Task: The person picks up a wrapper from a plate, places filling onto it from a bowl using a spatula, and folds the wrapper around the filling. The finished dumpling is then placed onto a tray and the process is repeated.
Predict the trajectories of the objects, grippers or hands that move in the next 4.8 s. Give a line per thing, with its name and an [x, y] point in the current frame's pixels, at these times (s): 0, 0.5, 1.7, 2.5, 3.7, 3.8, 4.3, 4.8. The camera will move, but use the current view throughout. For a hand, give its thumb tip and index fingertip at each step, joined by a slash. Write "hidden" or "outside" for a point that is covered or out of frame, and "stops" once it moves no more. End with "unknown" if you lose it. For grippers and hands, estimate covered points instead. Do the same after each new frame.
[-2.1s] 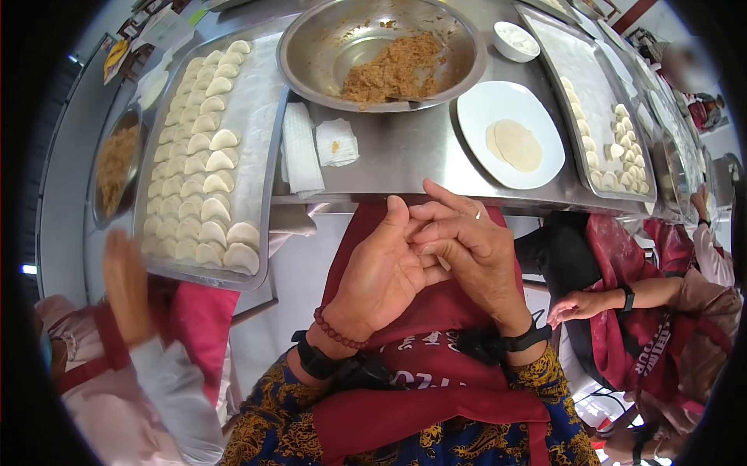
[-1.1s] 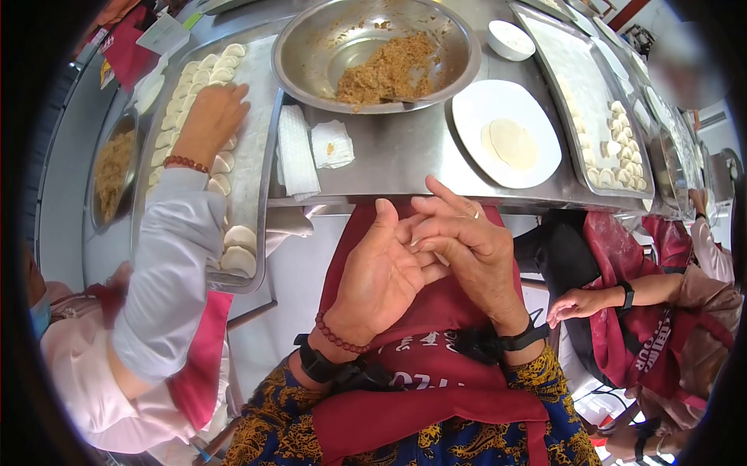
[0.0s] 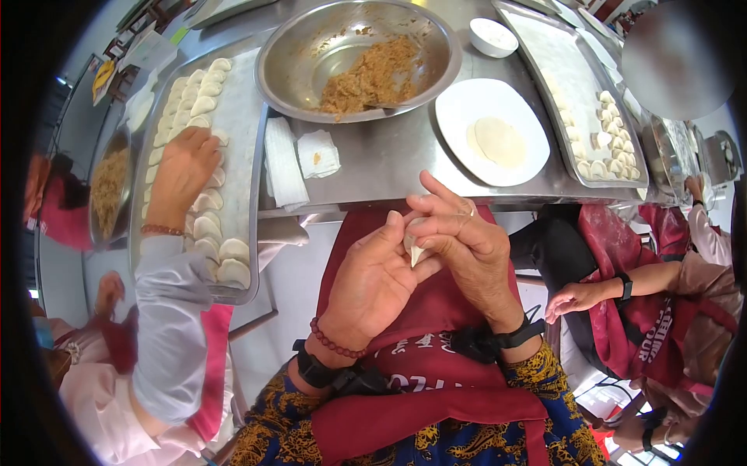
folded white dumpling: [416, 241] [421, 237] [493, 247] hidden [491, 227] [485, 226] [480, 225] [459, 231]
left hand: [385, 211]/[425, 204] [390, 210]/[432, 195] [392, 204]/[442, 205] [408, 214]/[457, 227] [424, 190]/[483, 191] [429, 194]/[478, 195] [424, 198]/[471, 193] [417, 197]/[456, 198]
right hand: [423, 237]/[414, 227] [426, 236]/[421, 221] [426, 249]/[425, 229] [440, 275]/[444, 267] [467, 235]/[466, 212] [476, 229]/[467, 219] [479, 228]/[478, 216] [458, 240]/[459, 216]

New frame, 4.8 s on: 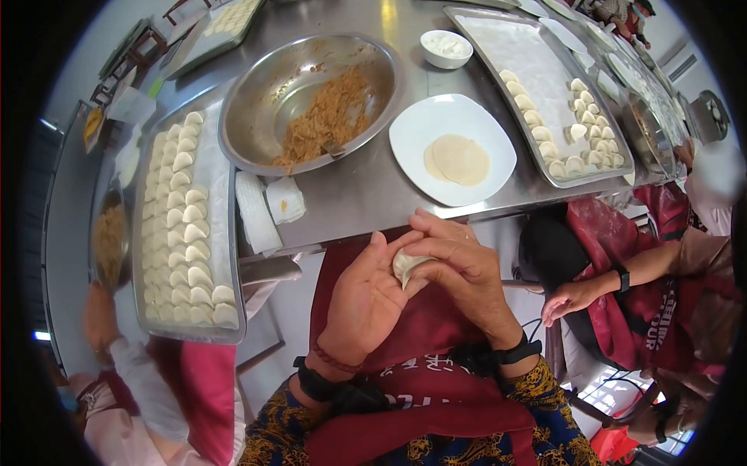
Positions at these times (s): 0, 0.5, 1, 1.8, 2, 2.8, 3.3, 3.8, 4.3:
folded white dumpling: [406, 266] [405, 266] hidden hidden hidden [569, 148] stops
round dumpling wrapper: [460, 160] [460, 160] [460, 160] [460, 160] [460, 160] [460, 160] [449, 156] [458, 159] [476, 159]
left hand: [370, 234]/[413, 228] [373, 233]/[422, 238] [372, 192]/[406, 201] unknown
right hand: [418, 269]/[415, 246] [414, 279]/[407, 268] [529, 176]/[521, 170] [569, 144]/[565, 140] [567, 150]/[563, 145] [546, 149]/[540, 137] [449, 174]/[452, 160] [477, 145]/[470, 149] [509, 147]/[487, 137]

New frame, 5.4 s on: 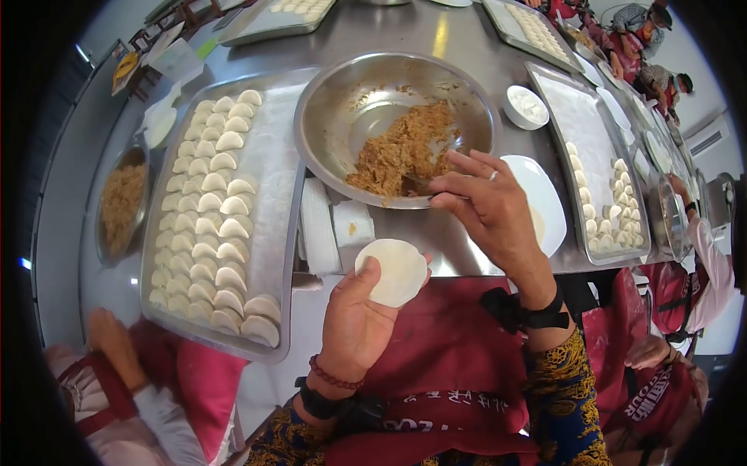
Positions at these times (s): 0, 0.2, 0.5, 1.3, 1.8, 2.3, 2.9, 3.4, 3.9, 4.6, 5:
round dumpling wrapper: [391, 273] [385, 264] [380, 254] [371, 230] [369, 230] [368, 231] [373, 227] [370, 227] [365, 226] [365, 234] [374, 233]
flat metal spatula: [423, 183] [440, 160] [412, 150] [425, 183] [410, 219] [427, 188] [430, 192] [409, 178] [419, 191] [408, 251] [413, 249]
left hand: [371, 258]/[399, 247] [364, 251]/[390, 240] [342, 233]/[381, 224] [325, 207]/[368, 191] [323, 207]/[363, 190] [324, 209]/[364, 193] [327, 202]/[366, 186] [326, 206]/[367, 190] [319, 206]/[359, 189] [321, 216]/[361, 200] [332, 211]/[372, 197]
right hand: [440, 203]/[442, 185] [468, 171]/[462, 162] [432, 157]/[425, 143] [464, 168]/[446, 171] [453, 257]/[445, 234] [477, 205]/[466, 193] [489, 187]/[470, 182] [450, 174]/[437, 164] [480, 178]/[458, 178] [444, 319]/[442, 301] [456, 312]/[454, 295]

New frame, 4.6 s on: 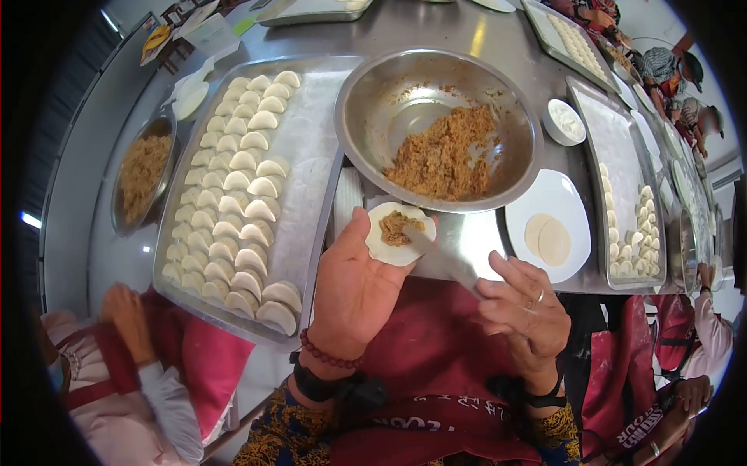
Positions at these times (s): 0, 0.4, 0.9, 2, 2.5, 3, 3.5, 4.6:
round dumpling wrapper: [399, 233] [408, 234] [415, 234] [421, 238] [418, 251] [414, 251] [429, 268] [483, 313]
flat metal spatula: [441, 255] [447, 255] [442, 257] [449, 244] [458, 256] [439, 265] [461, 192] [467, 196]
left hand: [359, 210]/[400, 199] [371, 206]/[412, 197] [370, 206]/[419, 198] [376, 204]/[424, 197] [372, 223]/[418, 215] [368, 224]/[414, 217] [387, 239]/[427, 237] [440, 272]/[490, 278]
right hand: [471, 328]/[472, 311] [484, 322]/[484, 306] [469, 325]/[474, 309] [483, 299]/[481, 290] [488, 317]/[491, 305] [470, 319]/[471, 317] [492, 211]/[490, 198] [499, 340]/[505, 331]

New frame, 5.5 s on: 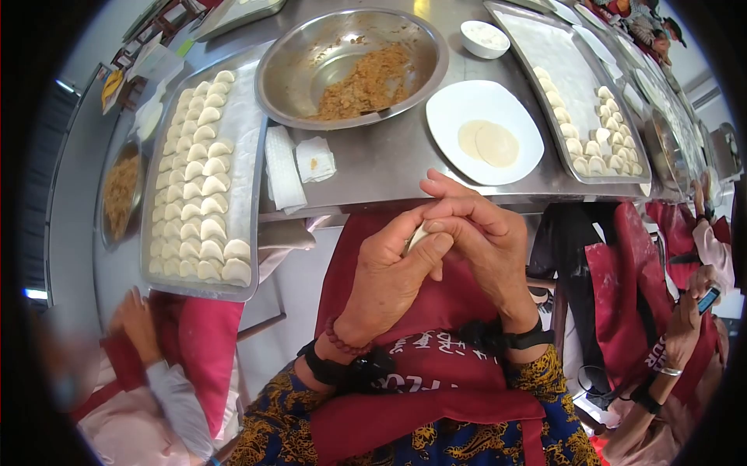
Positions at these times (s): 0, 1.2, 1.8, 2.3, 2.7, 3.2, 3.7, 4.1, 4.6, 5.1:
round dumpling wrapper: [418, 236] [419, 219] [420, 232] [429, 233] [436, 249] [417, 249] [413, 259] [418, 242] [417, 241] [421, 252]
left hand: [446, 237]/[448, 211] [424, 225]/[428, 189] [440, 240]/[431, 186] [431, 233]/[436, 196] [432, 232]/[442, 202] [377, 202]/[436, 221] [392, 201]/[446, 221] [370, 199]/[435, 216] [387, 204]/[428, 209] [411, 217]/[442, 219]
right hand: [440, 222]/[431, 208] [447, 214]/[440, 204] [442, 222]/[430, 211] [440, 234]/[438, 213] [437, 249]/[433, 235] [434, 245]/[433, 238] [429, 254]/[427, 242] [430, 243]/[426, 234] [423, 247]/[421, 233] [423, 246]/[423, 235]

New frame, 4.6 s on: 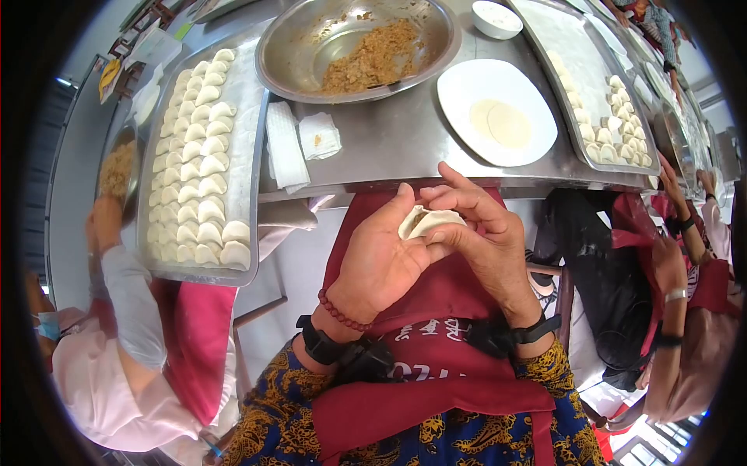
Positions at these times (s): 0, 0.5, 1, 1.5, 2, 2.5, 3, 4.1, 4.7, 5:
round dumpling wrapper: [428, 223] [433, 234] [433, 221] [422, 215] [437, 218] [441, 209] [440, 221] hidden hidden [438, 220]
left hand: [397, 182]/[440, 189] [424, 196]/[456, 200] [398, 179]/[455, 192] [401, 180]/[443, 185] [417, 186]/[454, 198] [402, 184]/[444, 191] [414, 188]/[451, 193] [394, 180]/[449, 192] stops
right hand: [434, 228]/[433, 214] [435, 228]/[435, 216] [440, 223]/[441, 204] [435, 222]/[433, 209] [432, 226]/[429, 194] [436, 212]/[434, 196] [434, 223]/[435, 211] [435, 224]/[425, 216] stops

